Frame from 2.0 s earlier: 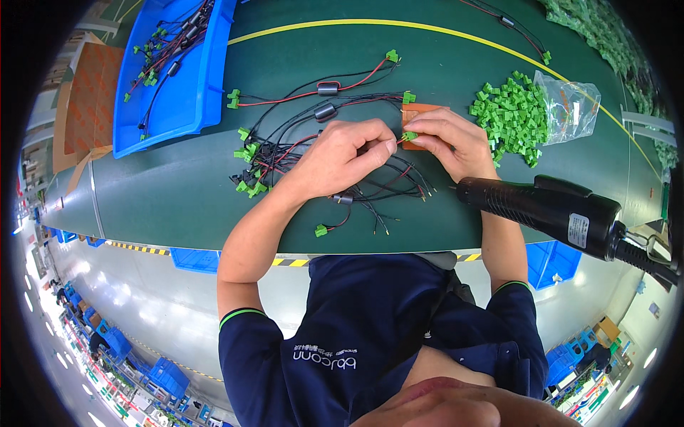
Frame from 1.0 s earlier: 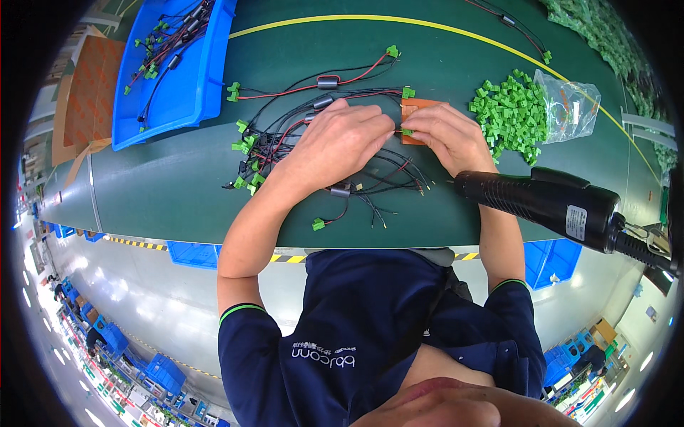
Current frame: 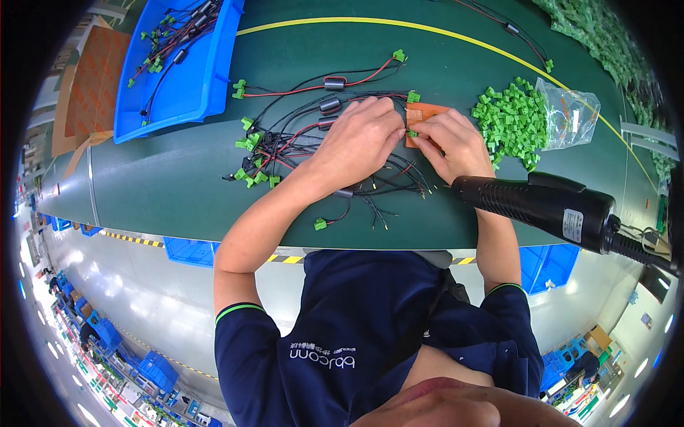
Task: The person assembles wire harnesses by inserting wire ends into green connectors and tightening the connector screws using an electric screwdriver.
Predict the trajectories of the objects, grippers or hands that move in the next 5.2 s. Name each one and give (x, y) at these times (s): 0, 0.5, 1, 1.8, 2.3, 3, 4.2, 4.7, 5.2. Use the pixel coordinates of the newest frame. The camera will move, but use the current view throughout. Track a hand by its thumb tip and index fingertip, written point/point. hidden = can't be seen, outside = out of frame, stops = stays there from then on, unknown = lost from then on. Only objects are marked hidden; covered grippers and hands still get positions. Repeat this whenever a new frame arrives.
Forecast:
black electric screwdriver: (540, 205) (556, 174) (518, 141) (499, 131) (503, 132) (501, 119) (545, 202) stops
green connector: (413, 133) (414, 134) (416, 135) (416, 135) (416, 134) (415, 135) (409, 94) stops
green connector: hidden hidden hidden hidden hidden hidden hidden (490, 96) (452, 115)
red and black wire harness: (326, 124) (326, 121) (322, 121) (322, 120) (321, 122) (322, 120) (352, 88) (346, 109) (346, 109)
left hand: (399, 134)/(393, 130) (400, 135)/(394, 134) (403, 134)/(396, 132) (404, 134)/(398, 133) (404, 132)/(397, 132) (403, 135)/(396, 134) (324, 127)/(330, 116) (348, 175)/(350, 169) (338, 203)/(350, 190)
right hand: (418, 141)/(420, 129) (547, 196)/(561, 115) (475, 115)/(499, 96) (456, 121)/(479, 107) (468, 119)/(482, 92) (444, 100)/(467, 93) (492, 80)/(490, 69) (497, 93)/(488, 85) (456, 115)/(446, 112)

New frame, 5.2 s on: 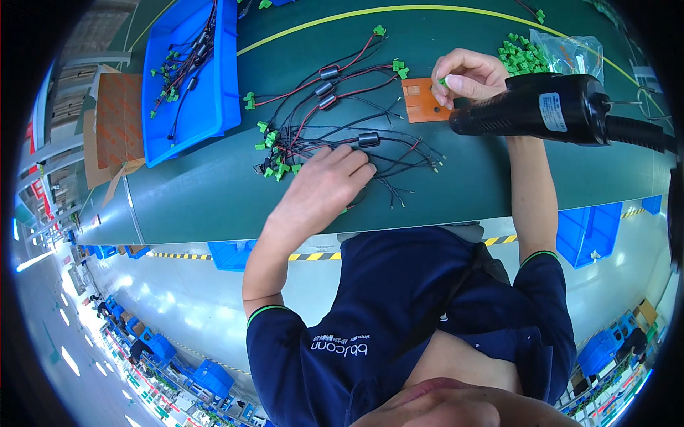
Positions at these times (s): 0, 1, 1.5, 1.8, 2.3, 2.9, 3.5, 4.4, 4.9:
green connector: (442, 82) (422, 115) (428, 115) (430, 118) (425, 127) (431, 99) (426, 101) stops
red and black wire harness: (368, 140) (371, 139) (353, 132) (361, 132) (349, 111) (327, 104) stops
left hand: (356, 188)/(365, 174) (376, 144)/(369, 140) (382, 157)/(391, 126) (378, 138)/(383, 123) (395, 107)/(396, 99) (405, 120)/(405, 125) (402, 116)/(400, 121) (397, 103)/(402, 121) (397, 101)/(392, 111)
right hand: (446, 81)/(437, 81) (430, 149)/(411, 125) (423, 124)/(414, 119) (420, 131)/(415, 123) (417, 141)/(415, 131) (435, 111)/(418, 89) (426, 112)/(418, 93) stops

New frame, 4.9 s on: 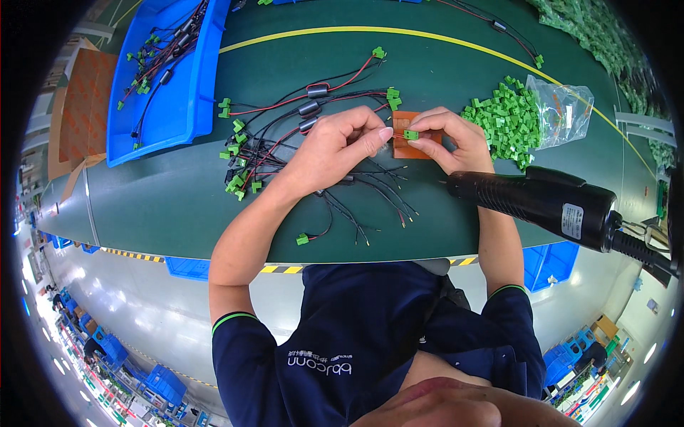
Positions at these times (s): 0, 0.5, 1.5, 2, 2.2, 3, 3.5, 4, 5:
black electric screwdriver: (537, 202) (537, 202) (537, 202) (537, 202) (537, 202) (537, 202) (535, 166) (499, 142) (494, 137)
green connector: (411, 135) (410, 132) (409, 131) (404, 134) (404, 140) stops
right hand: (413, 142)/(413, 125) (409, 140)/(415, 126) (411, 140)/(415, 126) (407, 141)/(412, 128) (409, 144)/(413, 129) (425, 141)/(418, 113) (509, 159)/(559, 91) (473, 118)/(503, 94) (464, 118)/(491, 77)

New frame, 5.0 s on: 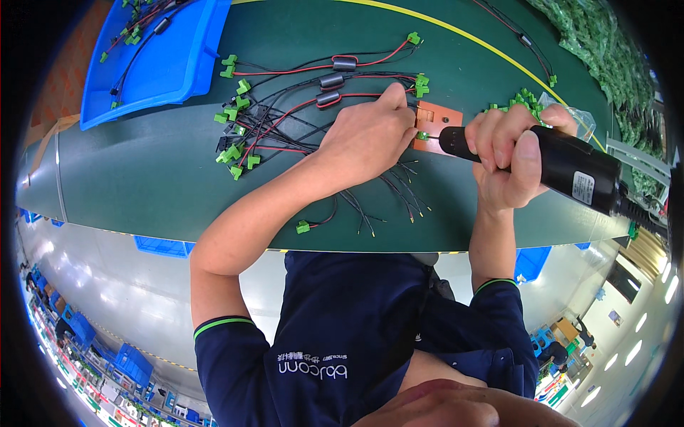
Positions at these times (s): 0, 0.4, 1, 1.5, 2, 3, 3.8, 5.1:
black electric screwdriver: (534, 158) (528, 143) (507, 108) (555, 214) stops
green connector: (422, 136) (421, 135) (421, 149) (421, 160) (419, 168) (434, 117) stops
green connector: hidden hidden hidden hidden hidden hidden (500, 90) (439, 177)
red and black wire harness: (328, 99) (325, 98) (318, 97) (339, 140) (343, 116) (321, 101) stops
red and black wire harness: hidden hidden hidden (374, 183) (374, 183) (390, 180) (381, 185) (383, 154)
left hand: (408, 133)/(401, 129) (408, 132)/(398, 128) (390, 126)/(393, 108) (365, 106)/(369, 95) (349, 131)/(356, 113) (367, 178)/(388, 164) (373, 196)/(386, 184) (381, 145)/(384, 131)
right hand: (521, 138)/(552, 109) (488, 118)/(522, 100) (436, 108)/(470, 79) (487, 106)/(489, 92) (481, 110)/(488, 105) (494, 124)/(499, 113) (502, 95)/(495, 81) (427, 185)/(433, 177)

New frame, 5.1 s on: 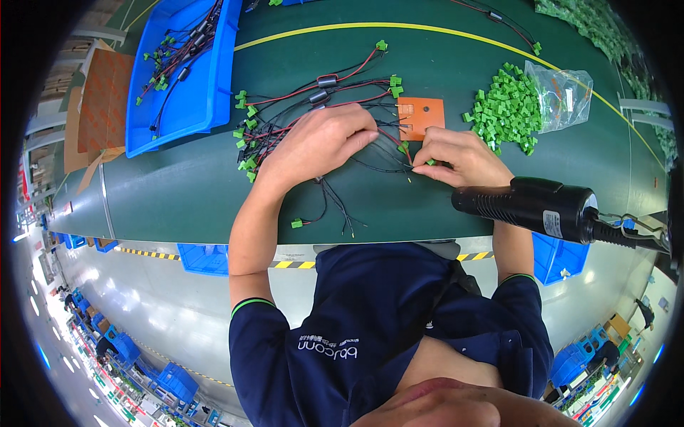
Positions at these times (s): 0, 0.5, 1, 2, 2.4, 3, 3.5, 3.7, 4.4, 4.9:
black electric screwdriver: (528, 206) (528, 206) (528, 206) (528, 206) (528, 206) (528, 206) (528, 206) (528, 206) (528, 206) (533, 132)
green connector: (431, 162) (426, 167) (456, 130) (424, 126) (429, 130) (422, 131) (418, 135) (414, 133) (415, 133) (420, 133)
red and black wire harness: (358, 144) (360, 145) (356, 150) (350, 144) stops
left hand: (370, 142)/(371, 130) (394, 146)/(396, 134) (380, 147)/(373, 140) (399, 136)/(398, 132) (398, 136)/(397, 134) (398, 139)/(396, 135) (401, 137)/(393, 135) (397, 129)/(392, 126) stops
right hand: (422, 172)/(425, 163) (420, 177)/(421, 166) (448, 148)/(442, 130) (420, 132)/(416, 114) (418, 132)/(412, 112) (419, 129)/(418, 114) (419, 135)/(415, 121) (416, 136)/(414, 122) (486, 134)/(488, 66) (508, 95)/(535, 59)

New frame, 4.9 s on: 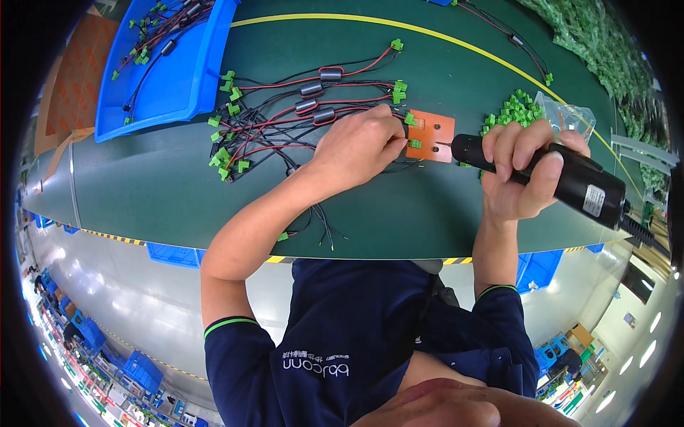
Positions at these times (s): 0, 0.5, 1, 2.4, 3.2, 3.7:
black electric screwdriver: (543, 173) (516, 155) (512, 154) (507, 131) (551, 99) (551, 99)
green connector: (416, 143) (417, 144) (420, 143) (413, 140) (408, 169) (412, 157)
green connector: hidden hidden hidden hidden (464, 164) (483, 173)
red and black wire harness: (342, 152) (343, 151) (344, 151) (340, 149) (334, 153) (338, 134)
left hand: (398, 144)/(391, 139) (400, 141)/(395, 136) (400, 140)/(395, 136) (397, 138)/(393, 134) (314, 164)/(328, 141) (276, 184)/(299, 180)
right hand: (544, 148)/(575, 117) (494, 129)/(530, 109) (470, 127)/(507, 113) (452, 113)/(482, 93) (460, 174)/(465, 156) (487, 178)/(492, 171)

